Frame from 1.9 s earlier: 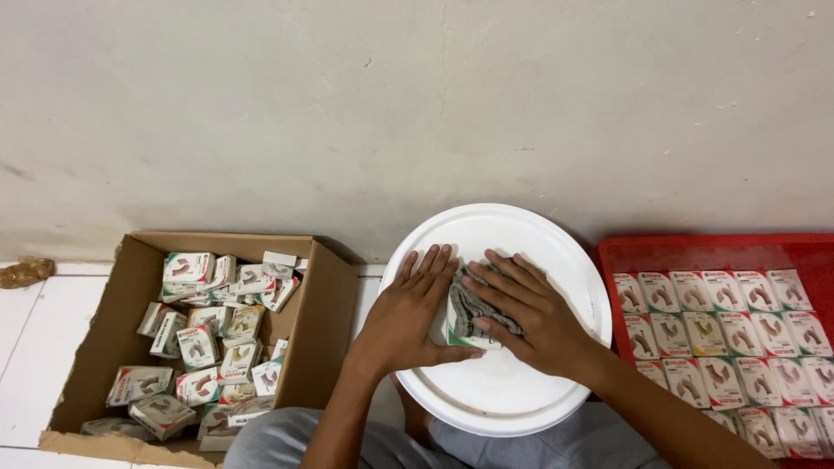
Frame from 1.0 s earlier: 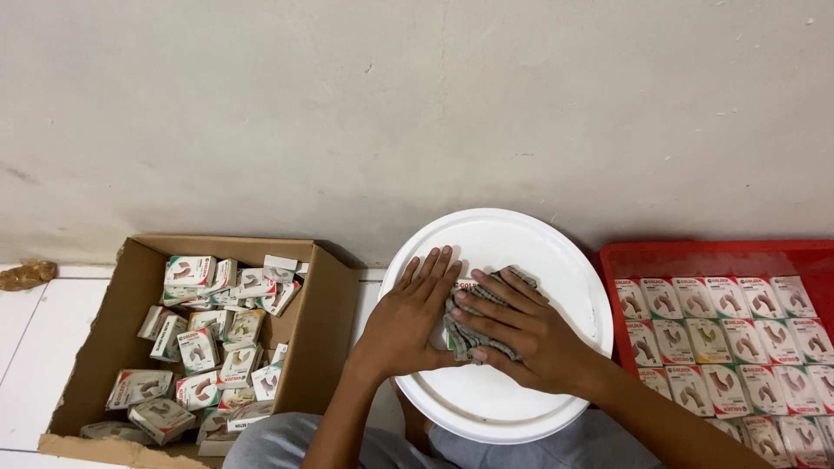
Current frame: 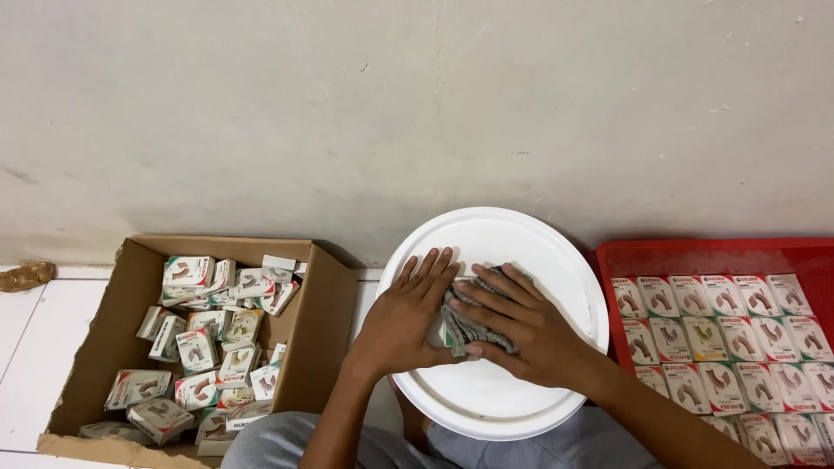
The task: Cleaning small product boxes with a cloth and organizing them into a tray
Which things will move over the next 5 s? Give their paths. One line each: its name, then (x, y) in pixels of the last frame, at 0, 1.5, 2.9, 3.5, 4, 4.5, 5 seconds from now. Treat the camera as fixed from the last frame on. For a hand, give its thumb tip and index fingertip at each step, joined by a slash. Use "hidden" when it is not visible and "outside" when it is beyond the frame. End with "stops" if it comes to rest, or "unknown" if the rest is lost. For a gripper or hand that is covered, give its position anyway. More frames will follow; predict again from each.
grey checked cloth: (482, 315) (506, 282) (553, 299) (553, 299) (553, 299) (553, 299) (542, 287)
white Golden cable clip box: (465, 319) (471, 313) (469, 304) (478, 326) (471, 352) (464, 323) (472, 320)
left hand: (474, 354)/(458, 263) (476, 363)/(458, 271) (448, 334)/(460, 251) (461, 333)/(441, 295) (466, 393)/(438, 308) (462, 372)/(436, 287) (467, 371)/(458, 279)
right hand: (469, 346)/(453, 302) (497, 299)/(482, 265) (484, 335)/(484, 252) (507, 341)/(498, 294) (480, 385)/(486, 312) (469, 365)/(485, 296) (529, 310)/(515, 283)

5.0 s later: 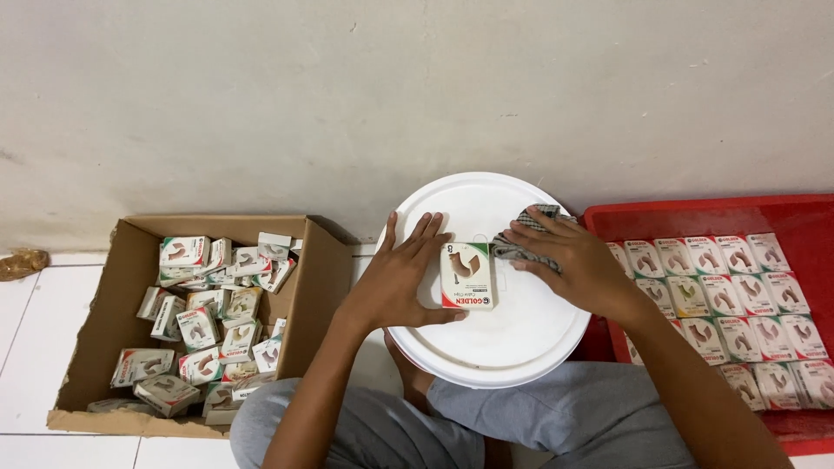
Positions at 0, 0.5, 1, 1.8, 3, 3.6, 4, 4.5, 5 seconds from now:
grey checked cloth: (532, 238) (479, 251) (468, 265) (473, 260) (474, 259) (479, 252) (481, 250) (536, 243) (536, 243)
right hand: (521, 265)/(507, 241) (469, 290)/(453, 256) (470, 313)/(444, 291) (464, 302)/(447, 268) (458, 323)/(441, 270) (462, 305)/(449, 256) (474, 295)/(454, 266) (485, 307)/(479, 235) (490, 315)/(483, 231)

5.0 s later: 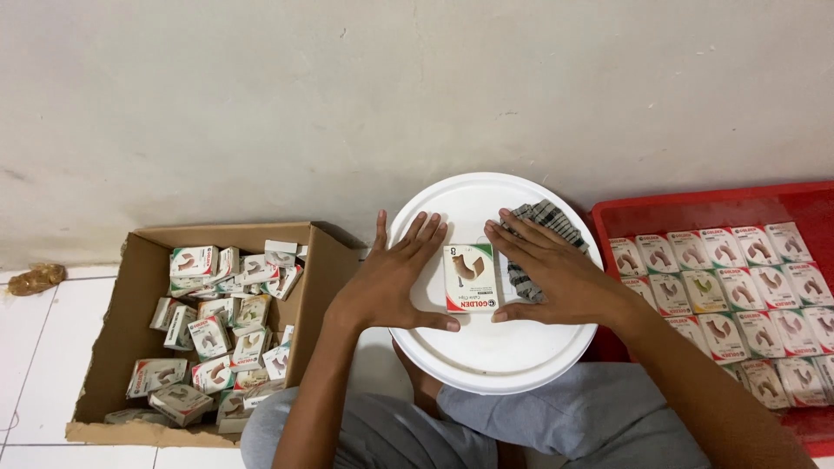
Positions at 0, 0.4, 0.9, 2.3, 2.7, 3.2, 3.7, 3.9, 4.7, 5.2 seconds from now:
grey checked cloth: (542, 245) (542, 245) (542, 245) (543, 252) (508, 256) (492, 268) (498, 257) (493, 260) (493, 268) (496, 253)
white Golden cable clip box: (470, 278) (469, 259) (482, 270) (475, 266) stops
left hand: (462, 335)/(448, 229) (451, 296)/(454, 209) (470, 260)/(462, 249) (482, 323)/(452, 221) (484, 316)/(459, 230) stops
right hand: (495, 321)/(485, 234) (490, 295)/(488, 216) (522, 271)/(498, 243) (530, 313)/(514, 251) (499, 283)/(480, 256) (482, 292)/(466, 247) (488, 280)/(468, 263) (485, 289)/(472, 266) (479, 290)/(477, 264) (488, 264)/(479, 252)

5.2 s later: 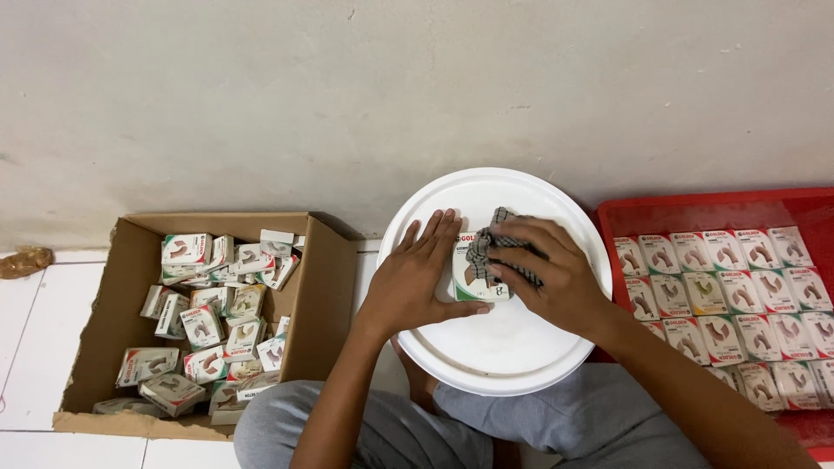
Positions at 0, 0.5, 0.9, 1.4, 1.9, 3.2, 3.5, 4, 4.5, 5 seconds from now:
grey checked cloth: (504, 253) (492, 261) (498, 260) (497, 251) (498, 243) (498, 253) (488, 263) (493, 269) (486, 261) (495, 246)
right hand: (495, 264)/(487, 252) (490, 290)/(465, 275) (492, 288)/(469, 265) (495, 273)/(473, 244) (497, 266)/(478, 232) (486, 286)/(465, 248) (481, 305)/(459, 265) (481, 331)/(460, 284) (477, 315)/(460, 263) (487, 283)/(472, 234)

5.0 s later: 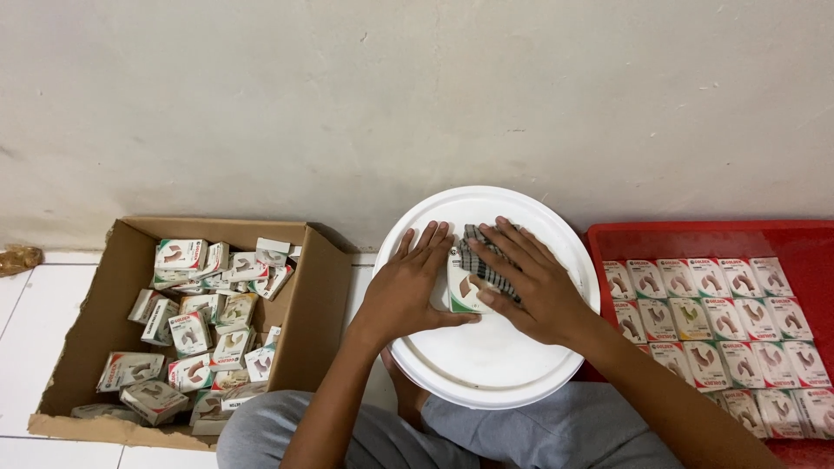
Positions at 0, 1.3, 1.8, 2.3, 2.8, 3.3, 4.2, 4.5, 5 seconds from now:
grey checked cloth: (489, 259) (525, 250) stops
white Golden cable clip box: (472, 281) (472, 288) (535, 293) (797, 303) (791, 353) (791, 381) (796, 419) (805, 417) (810, 421)
left hand: (473, 324)/(454, 240) (479, 340)/(435, 257) (525, 340)/(492, 244) (753, 343)/(754, 249) (768, 386)/(753, 311) (784, 414)/(768, 348) (762, 426)/(783, 387) (787, 397)/(792, 385) (787, 437)/(825, 401)
right hand: (480, 294)/(467, 246) (473, 326)/(484, 254) (528, 341)/(571, 244) (786, 353)/outside (788, 391)/(824, 335) (781, 411)/(815, 373) (799, 446)/(833, 408) (796, 436)/(833, 405) (797, 450)/(825, 397)

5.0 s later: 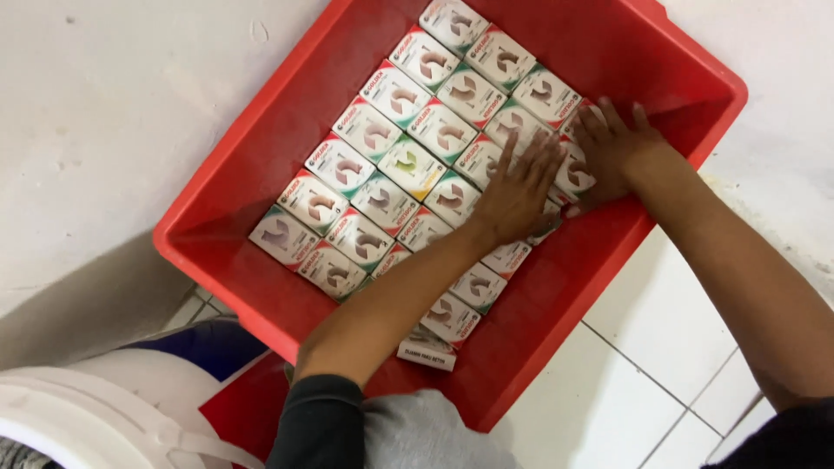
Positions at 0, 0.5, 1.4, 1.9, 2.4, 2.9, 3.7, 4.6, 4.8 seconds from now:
white Golden cable clip box: (573, 171) (518, 252) hidden hidden hidden hidden hidden hidden hidden
left hand: (561, 215)/(566, 149) (438, 265)/(411, 145) outside outside outside outside outside outside outside
right hand: (580, 211)/(574, 125) (494, 259)/(484, 130) outside outside outside outside outside outside outside

